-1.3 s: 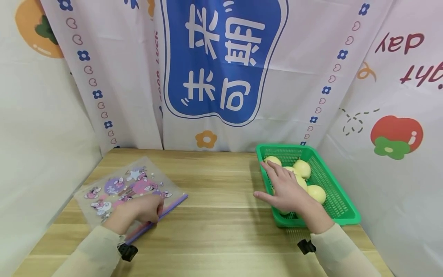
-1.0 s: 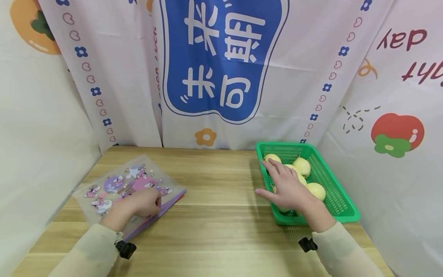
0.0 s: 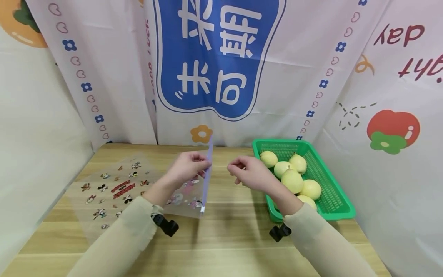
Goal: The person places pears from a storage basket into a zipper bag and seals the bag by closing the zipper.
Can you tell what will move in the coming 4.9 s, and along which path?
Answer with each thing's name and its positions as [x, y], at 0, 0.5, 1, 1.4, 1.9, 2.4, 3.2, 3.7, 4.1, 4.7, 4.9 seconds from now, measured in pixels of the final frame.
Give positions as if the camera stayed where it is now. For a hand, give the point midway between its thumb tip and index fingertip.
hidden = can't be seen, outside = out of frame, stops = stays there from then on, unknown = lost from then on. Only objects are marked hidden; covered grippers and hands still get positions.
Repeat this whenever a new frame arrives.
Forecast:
clear cartoon bag with purple zipper: [190, 194] [202, 190] [200, 184] [200, 165] [202, 175] [206, 170] [210, 174] stops
pale yellow pear: [292, 182] [292, 182] [292, 182] [292, 182] [292, 182] [292, 182] [292, 182] [292, 182] [292, 182] [283, 181] [284, 180]
left hand: [204, 163] [215, 160] [205, 155] [179, 144] [197, 150] [199, 146] [208, 148] stops
right hand: [222, 168] [218, 165] [222, 162] [235, 161] [232, 162] [240, 160] [250, 152] [276, 150] [280, 171] [281, 180] [281, 181]

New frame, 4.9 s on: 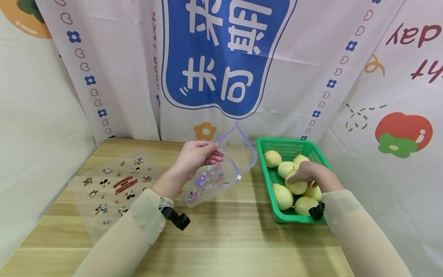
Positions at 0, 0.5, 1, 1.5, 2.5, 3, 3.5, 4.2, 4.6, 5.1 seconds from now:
clear cartoon bag with purple zipper: [215, 171] [215, 171] [215, 168] [215, 166] [218, 162] stops
pale yellow pear: [296, 182] [297, 178] [290, 156] [275, 135] [241, 140] [242, 142] [206, 180] [202, 180] stops
left hand: [214, 146] [213, 146] [214, 144] [214, 141] [216, 136] [218, 133] [218, 129] [212, 128] stops
right hand: [286, 182] [287, 176] [283, 152] [269, 132] [234, 141] [234, 143] [240, 139] [269, 140] [285, 145] [286, 155]

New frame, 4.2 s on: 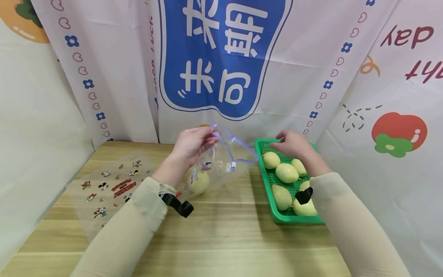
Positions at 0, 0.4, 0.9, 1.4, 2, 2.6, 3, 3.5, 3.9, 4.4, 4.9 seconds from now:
pale yellow pear: [287, 173] [287, 173] [287, 173] [287, 173] [284, 173] [288, 165] [292, 154] [285, 131] [262, 124] [237, 137] [232, 149]
right hand: [267, 141] [283, 146] [284, 156] [275, 167] [274, 171] [281, 161] [287, 150] [280, 128] [258, 122] [229, 136] [226, 150]

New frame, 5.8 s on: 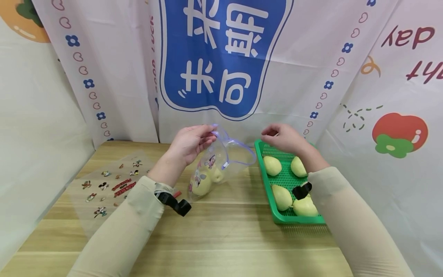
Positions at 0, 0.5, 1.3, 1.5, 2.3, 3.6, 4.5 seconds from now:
pale yellow pear: [305, 187] [305, 187] [305, 187] [305, 187] [304, 190] [302, 184] [291, 146]
right hand: [255, 137] [274, 141] [298, 176] [302, 183] [296, 185] [293, 182] [285, 144]

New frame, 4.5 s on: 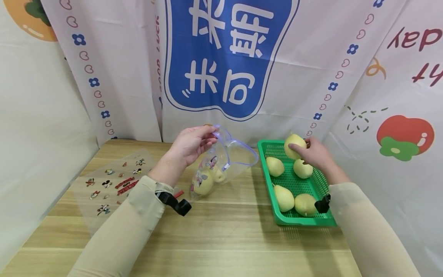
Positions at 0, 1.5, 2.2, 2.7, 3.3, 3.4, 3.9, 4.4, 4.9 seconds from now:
pale yellow pear: [295, 147] [245, 136] [231, 148] [225, 163] [224, 164] [225, 164] [224, 172] [226, 173] [226, 169]
left hand: [211, 129] [210, 129] [209, 127] [206, 126] [203, 127] [203, 127] stops
right hand: [289, 145] [241, 136] [225, 147] [233, 141] [239, 163] [239, 165] [244, 158] [233, 158] [206, 173]

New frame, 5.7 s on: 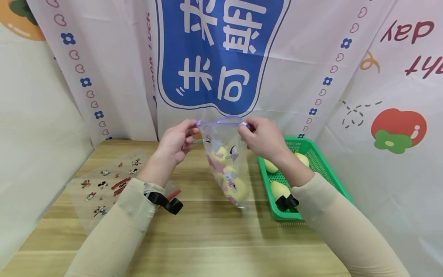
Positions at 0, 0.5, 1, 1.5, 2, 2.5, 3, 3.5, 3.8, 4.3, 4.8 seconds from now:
clear cartoon bag with purple zipper: [226, 162] [233, 161] [229, 163] [226, 165] [234, 171] [234, 172] [234, 171] [229, 168] [221, 165] [219, 169] [217, 169]
pale yellow pear: [237, 190] [253, 187] [253, 190] [246, 192] [250, 193] [250, 193] [251, 194] [250, 191] [240, 185] [238, 191] [238, 191]
pale yellow pear: [226, 178] [236, 178] [234, 183] [227, 185] [232, 189] [232, 189] [233, 189] [231, 187] [220, 182] [219, 187] [219, 187]
pale yellow pear: [221, 160] [221, 162] [214, 170] [206, 175] [214, 186] [214, 186] [214, 186] [211, 184] [200, 181] [198, 186] [197, 186]
left hand: [192, 123] [186, 134] [183, 142] [178, 139] [189, 148] [201, 166] [206, 171] [179, 148] [172, 139] [169, 137] [167, 137]
right hand: [237, 133] [244, 124] [234, 125] [233, 134] [249, 142] [252, 143] [252, 143] [256, 142] stops

